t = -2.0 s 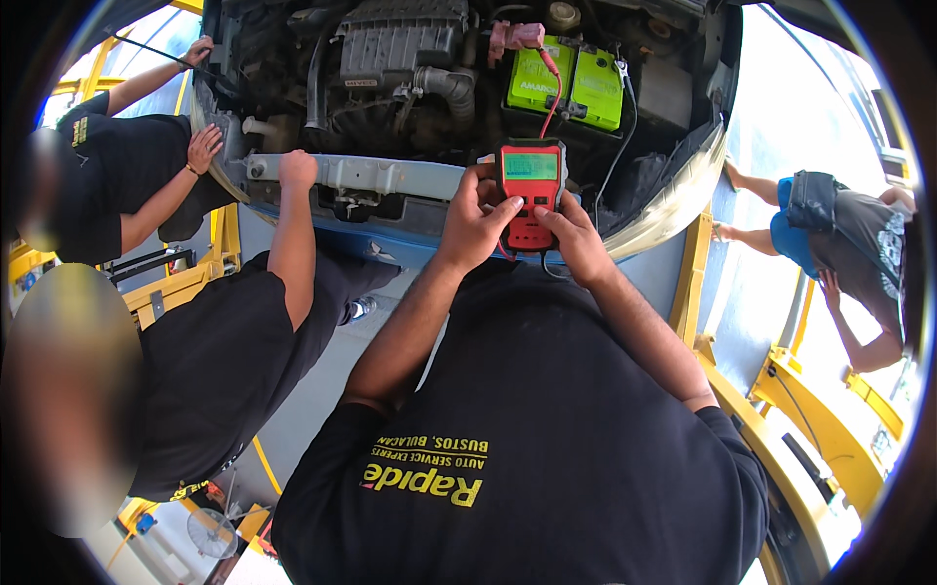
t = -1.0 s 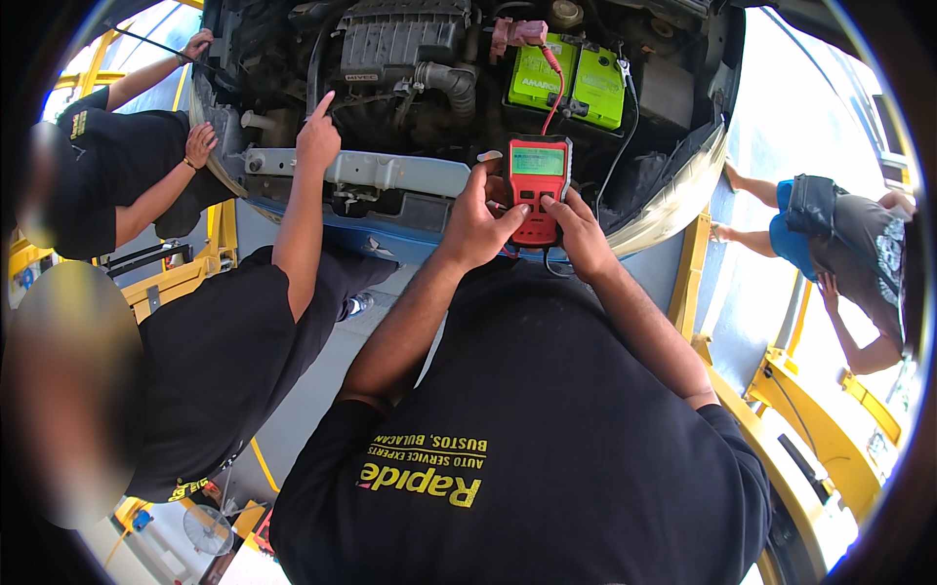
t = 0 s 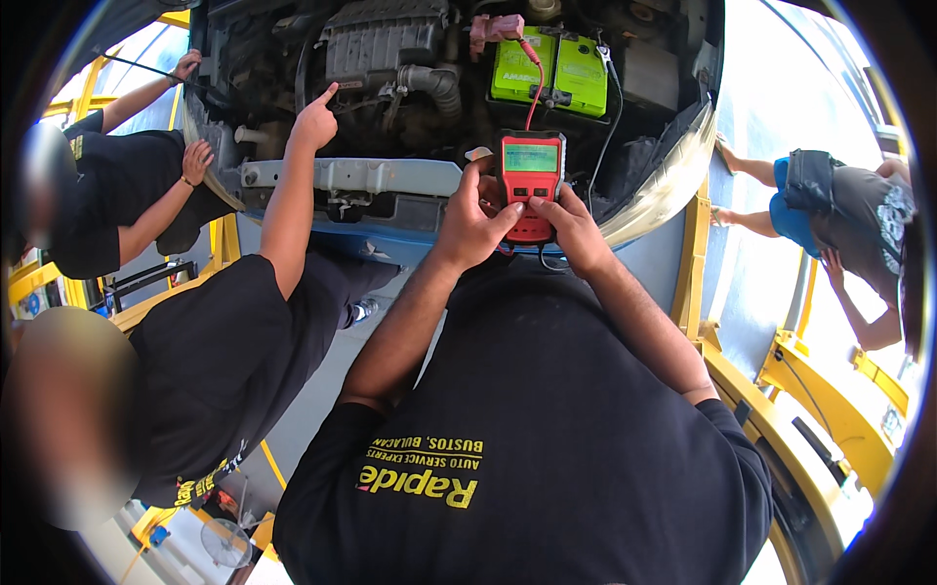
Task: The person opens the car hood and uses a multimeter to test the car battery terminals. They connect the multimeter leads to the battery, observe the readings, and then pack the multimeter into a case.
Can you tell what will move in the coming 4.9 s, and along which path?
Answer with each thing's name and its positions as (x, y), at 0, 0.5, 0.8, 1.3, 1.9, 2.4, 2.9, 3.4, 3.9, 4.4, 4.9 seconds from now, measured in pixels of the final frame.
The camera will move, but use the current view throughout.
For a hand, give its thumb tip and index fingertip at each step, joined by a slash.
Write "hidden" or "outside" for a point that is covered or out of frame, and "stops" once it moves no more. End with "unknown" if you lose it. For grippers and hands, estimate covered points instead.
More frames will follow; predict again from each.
red battery tester: (530, 187) (532, 192) (528, 197) (514, 193) (491, 183) (500, 173) (514, 169) (510, 178) (518, 157) (511, 146) (517, 139)
left hand: (518, 206)/(497, 160) (521, 210)/(506, 170) (528, 216)/(524, 188) (530, 205)/(519, 186) (513, 193)/(503, 177) (525, 184)/(509, 171) (535, 176)/(521, 166) (531, 186)/(516, 175) (514, 172)/(510, 144) (498, 165)/(501, 139) (500, 156)/(508, 131)
right hand: (534, 196)/(527, 186) (536, 201)/(529, 190) (534, 207)/(526, 196) (521, 221)/(523, 195) (646, 225)/(619, 214) (727, 251)/(666, 215) (769, 246)/(700, 214) (625, 148)/(631, 139) (633, 146)/(638, 139) stops

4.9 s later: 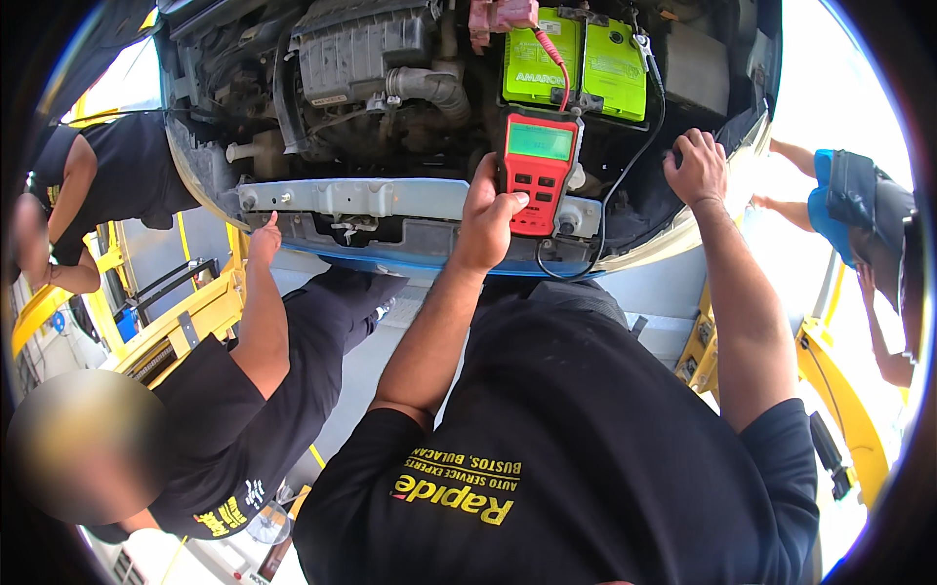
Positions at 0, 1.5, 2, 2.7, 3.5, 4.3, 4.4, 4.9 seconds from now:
left hand: (516, 196)/(524, 157) (517, 182)/(520, 171) (517, 180)/(522, 166) (517, 174)/(519, 169) (520, 176)/(521, 169) (520, 178)/(523, 169) (519, 177)/(522, 169) (507, 175)/(510, 170)

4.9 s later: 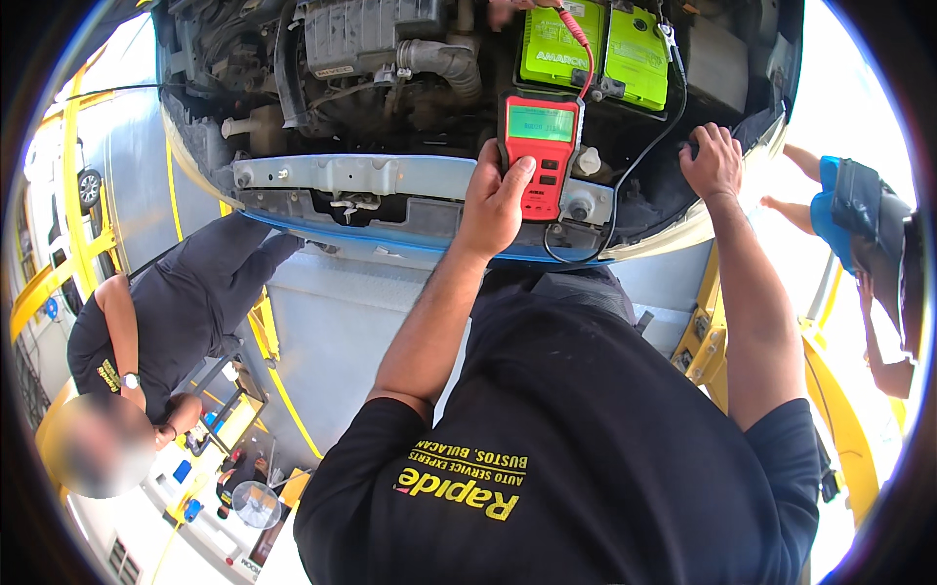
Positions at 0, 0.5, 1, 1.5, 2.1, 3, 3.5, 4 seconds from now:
red battery tester: (539, 155) (533, 151) (535, 152) (539, 152) (545, 154) (552, 157) stops

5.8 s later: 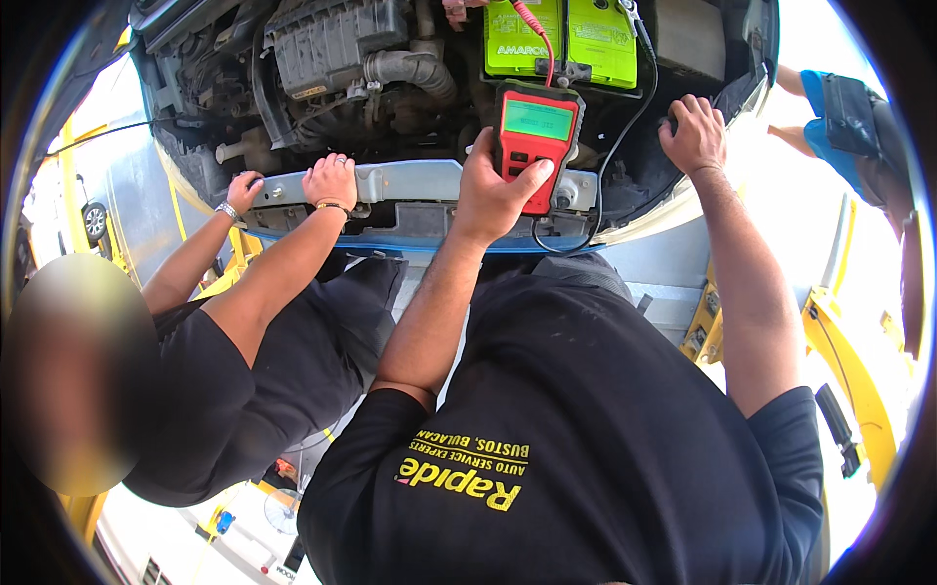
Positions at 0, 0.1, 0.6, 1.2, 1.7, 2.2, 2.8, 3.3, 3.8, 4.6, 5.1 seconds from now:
red battery tester: (536, 148) (536, 148) (537, 142) (521, 139) (542, 162) (532, 182) (534, 177) (526, 189) stops
left hand: (547, 161)/(528, 138) (547, 162)/(529, 138) (520, 167)/(524, 133) (514, 155)/(515, 134) (561, 193)/(534, 155) (555, 209)/(495, 160) (542, 206)/(482, 194) (546, 371)/(545, 367) (517, 327)/(522, 332) (508, 292)/(499, 292) (409, 153)/(406, 157)
right hand: (669, 123)/(675, 115) (669, 122)/(675, 114) (669, 120)/(675, 112) (668, 121)/(674, 113) (667, 120)/(672, 113) (662, 118)/(666, 108) (655, 109)/(658, 79) (659, 111)/(657, 88) (666, 241)/(668, 237) (676, 275)/(677, 271) (698, 143)/(697, 127)

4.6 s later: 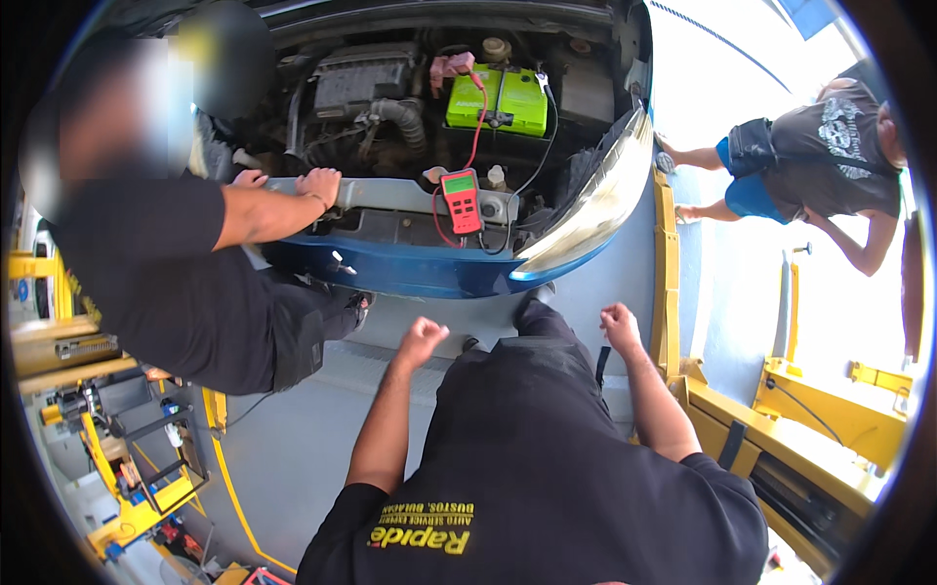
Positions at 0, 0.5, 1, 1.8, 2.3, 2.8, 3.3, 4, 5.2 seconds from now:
left hand: (442, 325)/(433, 329) (381, 184)/(378, 188) (380, 191)/(377, 195) (390, 185)/(385, 184) (413, 206)/(404, 200) (424, 415)/(429, 422) (405, 408)/(412, 412) (449, 244)/(436, 234) (482, 228)/(448, 211)
right hand: (603, 313)/(605, 312) (593, 165)/(589, 151) (591, 171)/(585, 153) (592, 165)/(588, 157) (587, 159)/(586, 152) (566, 192)/(568, 178) (568, 188)/(572, 181) (567, 192)/(572, 184) (570, 197)/(571, 187)

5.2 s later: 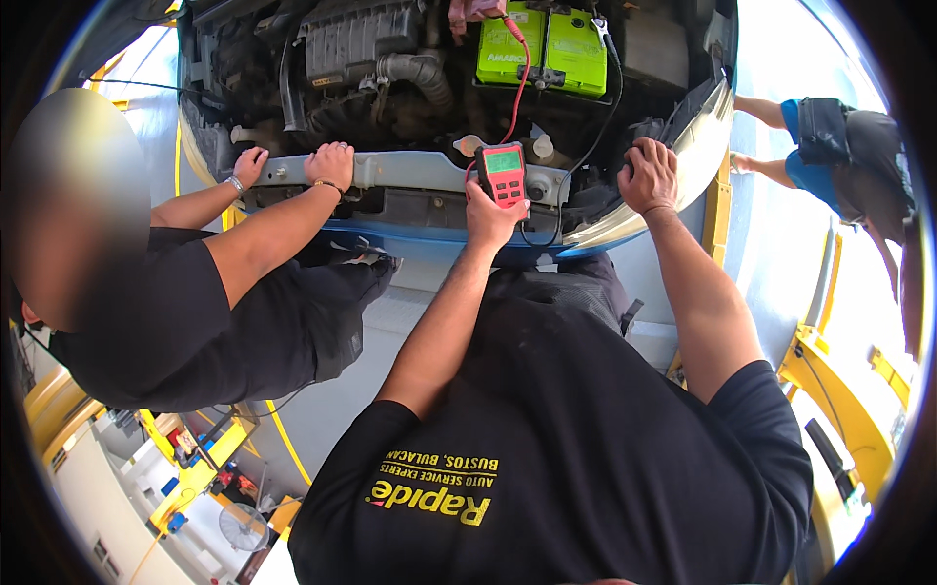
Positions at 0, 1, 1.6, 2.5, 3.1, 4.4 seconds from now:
red battery tester: (504, 175) (500, 172) (518, 187) (511, 171) (505, 179) (533, 193)
left hand: (527, 202)/(487, 179) (528, 206)/(486, 170) (532, 209)/(505, 175) (509, 183)/(502, 166) (500, 193)/(492, 177) (534, 202)/(517, 182)
right hand: (630, 169)/(631, 157) (632, 169)/(633, 157) (631, 170)/(632, 156) (632, 172)/(632, 158) (629, 174)/(629, 161) (759, 161)/(756, 128)

